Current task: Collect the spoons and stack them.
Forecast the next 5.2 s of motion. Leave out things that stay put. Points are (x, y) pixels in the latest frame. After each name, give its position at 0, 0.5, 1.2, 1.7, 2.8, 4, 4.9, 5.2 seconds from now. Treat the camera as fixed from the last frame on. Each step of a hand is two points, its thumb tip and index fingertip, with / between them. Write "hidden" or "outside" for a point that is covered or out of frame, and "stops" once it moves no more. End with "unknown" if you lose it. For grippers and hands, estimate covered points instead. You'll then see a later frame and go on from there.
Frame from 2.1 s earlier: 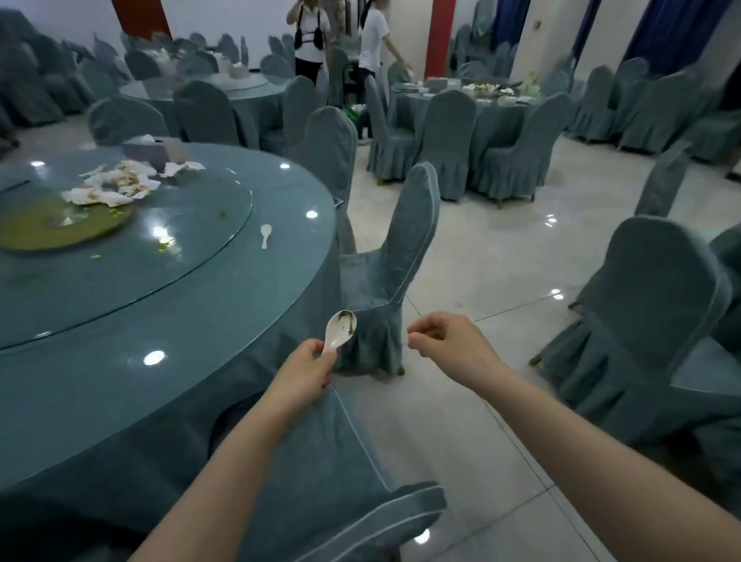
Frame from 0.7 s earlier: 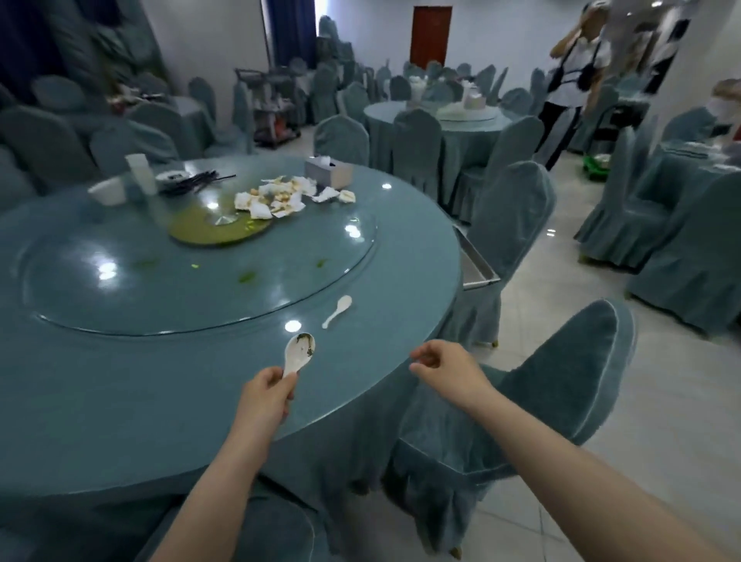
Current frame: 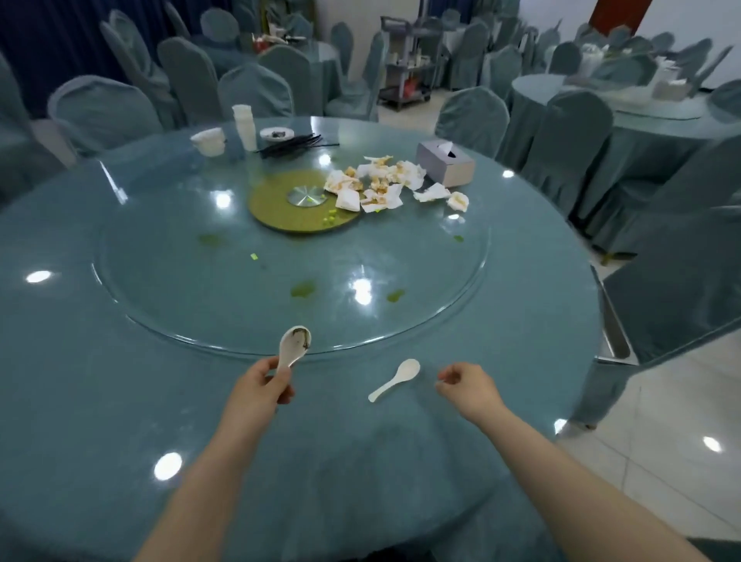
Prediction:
white ceramic spoon with food stains: (291, 351) (285, 337) (326, 300) hidden hidden hidden hidden hidden
plain white ceramic spoon: (396, 379) (389, 379) (330, 303) (261, 289) (212, 346) (201, 347) (269, 311) (272, 310)
left hand: (286, 369)/(293, 364) (277, 358)/(284, 353) (325, 306)/(327, 322) (254, 304)/(265, 309) (208, 362)/(222, 366) (196, 366)/(210, 367) (264, 325)/(266, 330) (265, 322)/(266, 330)
right hand: (440, 383)/(438, 379) (406, 364)/(407, 369) (336, 292)/(348, 294) (341, 311)/(344, 307) (406, 331)/(411, 313) (356, 337)/(367, 308) (343, 319)/(362, 281) (336, 324)/(353, 283)

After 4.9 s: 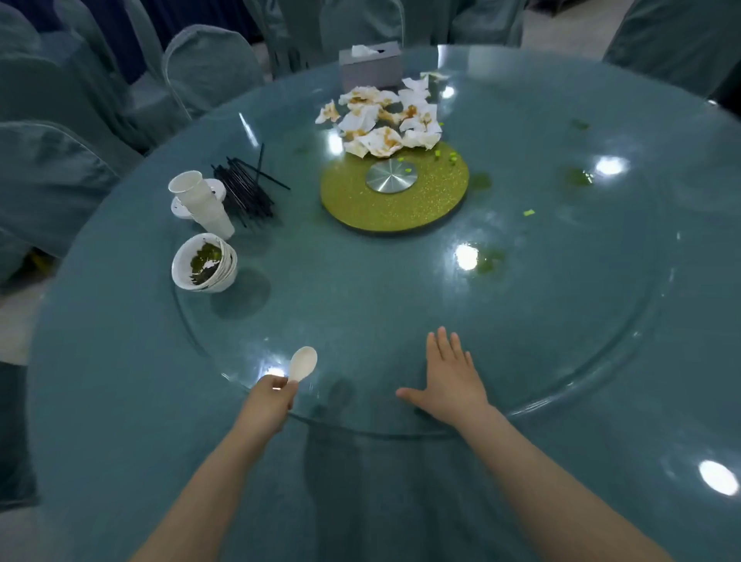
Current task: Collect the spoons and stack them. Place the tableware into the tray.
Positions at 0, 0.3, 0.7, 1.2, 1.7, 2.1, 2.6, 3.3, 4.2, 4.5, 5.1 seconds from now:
plain white ceramic spoon: (300, 367) (306, 362) (331, 353) (346, 356) (338, 358) stops
round glass turntable: (391, 177) (394, 177) (394, 176) (392, 177) (460, 184) stops
left hand: (292, 384)/(293, 393) (297, 374)/(297, 387) (323, 363)/(325, 375) (333, 375)/(311, 360) (315, 428)/(308, 405) outside/(464, 558) unknown
right hand: (396, 387)/(435, 328) (385, 393)/(422, 329) (423, 398)/(459, 327) (460, 393)/(486, 323) (486, 449)/(503, 410) outside unknown

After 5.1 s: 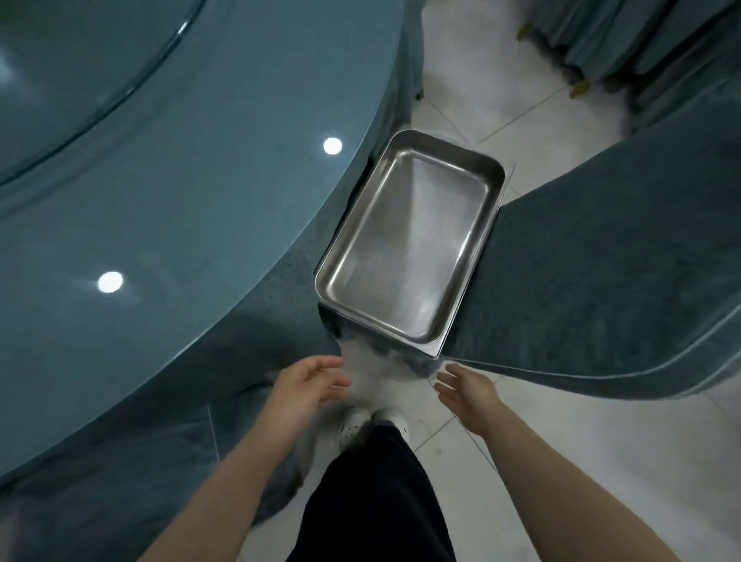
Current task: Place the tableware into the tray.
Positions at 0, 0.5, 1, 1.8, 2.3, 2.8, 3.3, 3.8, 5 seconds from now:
stainless steel tray: (411, 241) (412, 239) (412, 264) (467, 324) (467, 272) (309, 188) (289, 180) (290, 150) (275, 121)
left hand: (332, 373)/(343, 362) (333, 357)/(342, 350) (334, 383)/(347, 376) (368, 471)/(370, 478) (344, 510)/(323, 489) (182, 374)/(168, 367) (161, 316)/(146, 299) (149, 288)/(155, 264) outside
right hand: (447, 367)/(441, 368) (427, 344)/(422, 350) (432, 364)/(446, 353) (532, 535)/(531, 487) outside/(578, 530) (392, 396)/(392, 359) (345, 335)/(348, 308) (335, 290)/(340, 272) (277, 228)/(283, 246)

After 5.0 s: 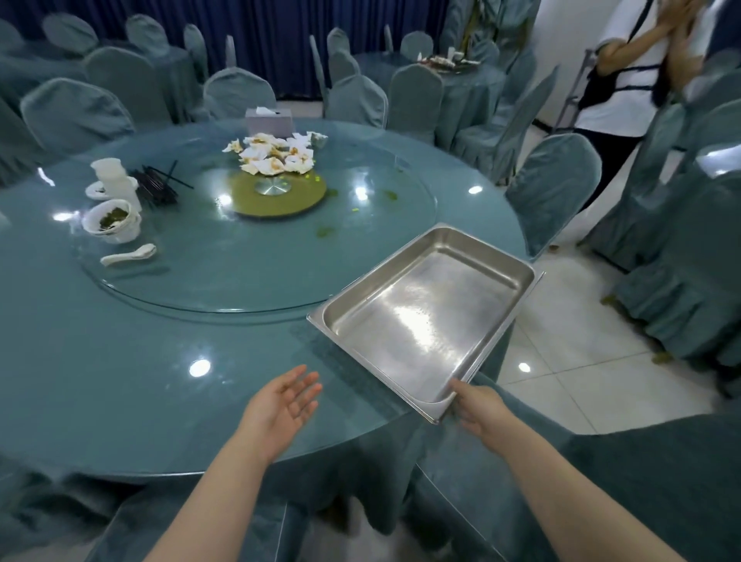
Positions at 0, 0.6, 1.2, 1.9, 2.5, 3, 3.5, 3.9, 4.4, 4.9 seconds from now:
white ceramic spoon with food stains: (130, 257) (130, 257) (130, 257) (130, 257) (130, 257) (130, 257) (130, 257) (130, 257) (331, 260) (389, 253)
plain white ceramic spoon: (131, 255) (131, 255) (131, 255) (131, 255) (131, 255) (131, 255) (131, 255) (131, 255) (331, 257) (388, 247)
round glass turntable: (273, 188) (273, 188) (273, 188) (271, 181) (266, 177) (266, 175) (268, 169) (272, 166) (274, 171) (274, 176)
left hand: (299, 376)/(309, 368) (263, 370)/(274, 362) (181, 343)/(194, 331) (132, 361)/(142, 348) (153, 329)/(161, 318) (166, 328)/(176, 319) (185, 308)/(193, 304) (219, 293)/(219, 285) (255, 307)/(237, 283) (282, 308)/(276, 283)
right hand: (449, 384)/(451, 395) (421, 342)/(411, 350) (317, 288)/(313, 297) (245, 331)/(237, 303) (291, 313)/(284, 301) (312, 291)/(313, 281) (304, 295)/(304, 283) (304, 274)/(314, 273) (333, 267)/(340, 271) (390, 275)/(394, 276)

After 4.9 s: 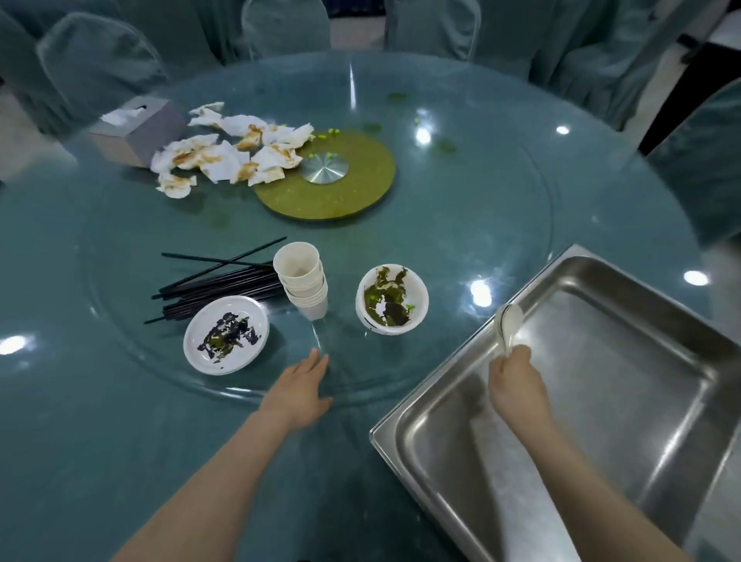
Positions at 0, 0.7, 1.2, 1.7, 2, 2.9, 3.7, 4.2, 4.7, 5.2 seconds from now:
white ceramic spoon with food stains: (506, 334) (507, 397) stops
plain white ceramic spoon: (509, 329) (509, 389) stops
stack of white bowls with green residue: (391, 299) (391, 299) (441, 280) (500, 306) (571, 385) (571, 410) stops
small white plate with dark residue: (227, 335) (227, 335) (227, 335) (227, 335) (227, 335) (227, 335) (277, 343) (249, 385) (235, 393) (215, 408)
stack of white cups: (302, 280) (302, 280) (302, 280) (302, 280) (302, 280) (302, 280) (302, 280) (302, 280) (302, 280) (373, 281)
left hand: (333, 394)/(325, 346) (376, 390)/(374, 346) (386, 386)/(383, 343) (390, 379)/(384, 344) (421, 402)/(419, 360) (344, 456)/(353, 423) (199, 453)/(206, 426) (214, 408)/(215, 410) (200, 424)/(209, 411) (176, 444)/(188, 431)
right hand: (501, 360)/(508, 363) (502, 334)/(508, 332) (456, 294)/(462, 292) (515, 326)/(510, 316) (580, 414)/(577, 400) (496, 422)/(475, 439) (313, 343)/(327, 331) (296, 376)/(291, 359) (344, 300)/(385, 278) (339, 312)/(360, 278)

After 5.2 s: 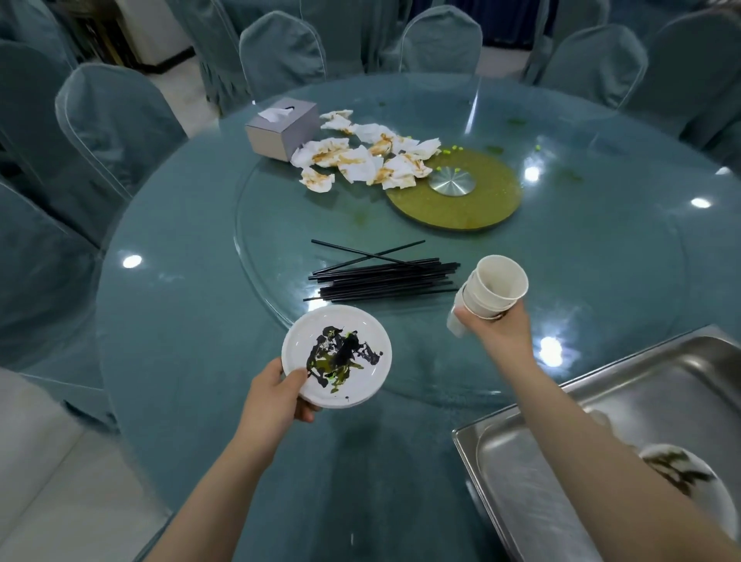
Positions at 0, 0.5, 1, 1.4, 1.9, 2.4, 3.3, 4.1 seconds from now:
small white plate with dark residue: (337, 356) (404, 392) (411, 416) (496, 454) (674, 396) (671, 410) (685, 418) (685, 418)
stack of white cups: (489, 294) (571, 462) (554, 524) (554, 524) (554, 524) (554, 524) (554, 524) hidden
left hand: (300, 374)/(310, 367) (363, 405)/(374, 402) (367, 425)/(379, 424) (449, 447)/(464, 444) (530, 395)/(539, 390) (527, 392)/(541, 388) (451, 354)/(463, 347) (383, 289)/(388, 239)
right hand: (456, 311)/(482, 287) (537, 509)/(566, 480) (540, 534)/(566, 509) (570, 471)/(565, 456) (737, 434)/(721, 423) (724, 437)/(720, 435) (614, 375)/(603, 378) (422, 281)/(434, 254)

